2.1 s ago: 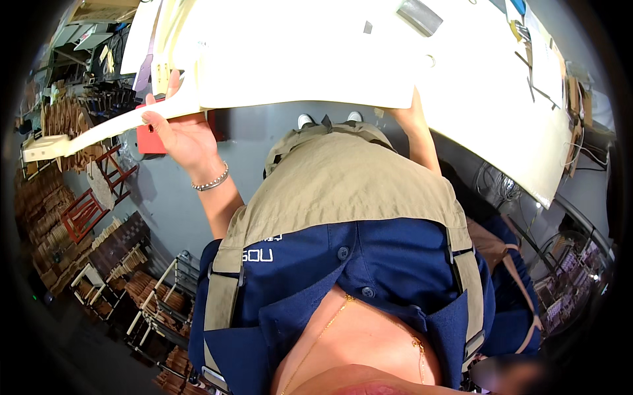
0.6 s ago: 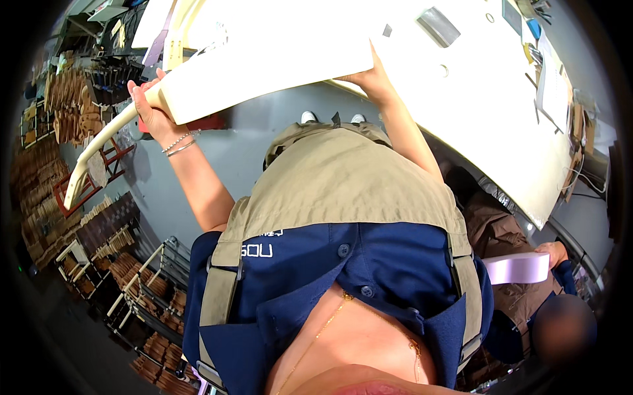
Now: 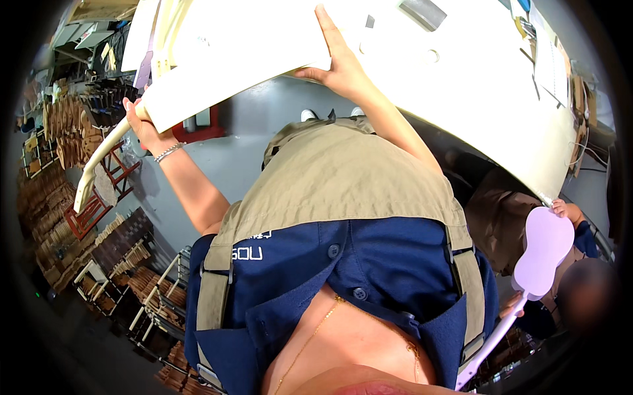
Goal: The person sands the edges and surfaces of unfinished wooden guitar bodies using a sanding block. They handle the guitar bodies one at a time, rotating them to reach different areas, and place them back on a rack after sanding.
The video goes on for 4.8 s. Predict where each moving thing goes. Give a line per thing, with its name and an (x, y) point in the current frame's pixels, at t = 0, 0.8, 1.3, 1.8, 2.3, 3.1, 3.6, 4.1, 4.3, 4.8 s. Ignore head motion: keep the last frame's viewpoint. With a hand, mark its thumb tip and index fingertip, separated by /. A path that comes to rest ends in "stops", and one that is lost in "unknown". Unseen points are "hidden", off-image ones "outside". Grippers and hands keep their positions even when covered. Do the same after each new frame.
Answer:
cream wooden ukulele: (213, 64) (217, 51) (213, 46) (233, 61) (257, 73) (321, 56) (318, 44) (161, 140) (163, 150) (175, 109)
left hand: (130, 105)/(129, 99) (141, 59)/(131, 40) (132, 55)/(130, 37) (147, 101)/(157, 90) (161, 84)/(163, 65) (202, 66)/(191, 33) (170, 83)/(171, 37) (104, 110)/(101, 97) (124, 112)/(115, 109) (84, 60)/(65, 56)
right hand: (296, 76)/(322, 7) (310, 74)/outside (359, 29)/(375, 4) (382, 42)/(351, 33) (407, 62)/(373, 52) (420, 73)/(406, 56) (421, 58)/(397, 46) (366, 47)/(329, 65) (352, 48)/(322, 66) (267, 45)/outside

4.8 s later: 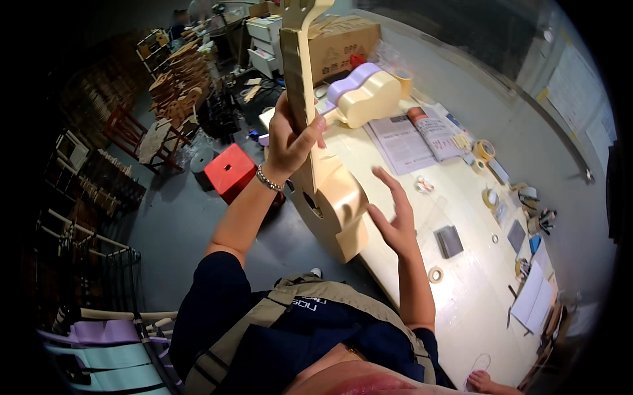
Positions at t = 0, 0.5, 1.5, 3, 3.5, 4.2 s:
cream wooden ukulele: (321, 193) (379, 183) (363, 177) (398, 176) (389, 176) (376, 173)
long masking tape strip: hidden hidden hidden (244, 163) (292, 187) hidden
left hand: (323, 122)/(315, 99) (388, 56)/(391, 27) (384, 38)/(380, 29) (227, 150)/(230, 153) (318, 166)/(317, 164) (413, 55)/(418, 53)
right hand: (367, 207)/(379, 172) (377, 135)/(395, 115) (371, 128)/(391, 111) (448, 118)/(439, 108) (439, 120)/(431, 114) (400, 141)/(407, 131)

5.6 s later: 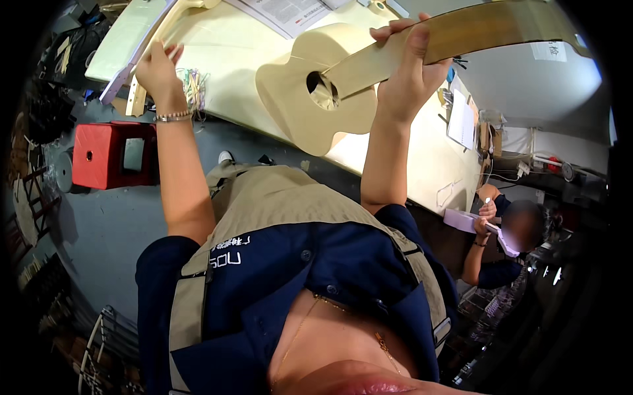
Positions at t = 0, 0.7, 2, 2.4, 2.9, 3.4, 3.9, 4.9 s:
cream wooden ukulele: (336, 87) (334, 83) (341, 108) (337, 114) (338, 103) (404, 121) (340, 159) (317, 162)
short masking tape strip: hidden hidden (330, 102) (320, 109) (225, 107) hidden hidden hidden
left hand: (153, 35)/(160, 37) (139, 107)/(139, 109) (319, 100)/(318, 95) (308, 102)/(306, 102) (239, 92)/(238, 92) (188, 95)/(187, 91) (286, 90)/(301, 94) (299, 102)/(287, 97)
right hand: (418, 26)/(417, 15) (437, 32)/(437, 26) (446, 121)/(444, 76) (443, 127)/(456, 89) (448, 79)/(449, 63) (501, 92)/(497, 72) (297, 81)/(305, 84) (319, 98)/(321, 100)

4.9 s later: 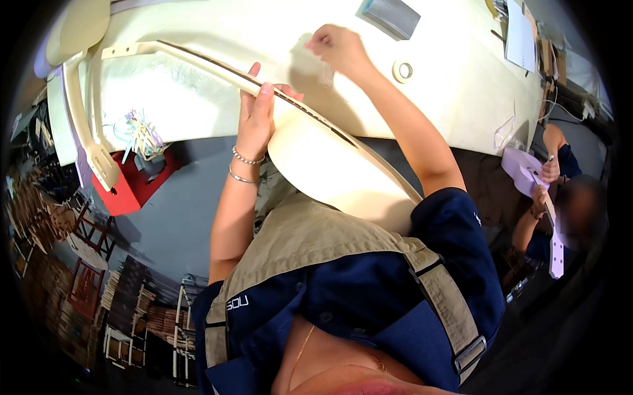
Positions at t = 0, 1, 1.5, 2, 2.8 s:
tape-wrapped scraper knife: hidden (329, 63) (338, 43) (331, 63) (316, 65)
left hand: (268, 83)/(259, 66) (303, 104)/(260, 63) (303, 101)/(261, 66) (248, 102)/(277, 65) (244, 101)/(274, 60)
right hand: (310, 45)/(314, 46) (326, 59)/(321, 34) (327, 51)/(320, 42) (302, 72)/(292, 68) (288, 81)/(283, 71)

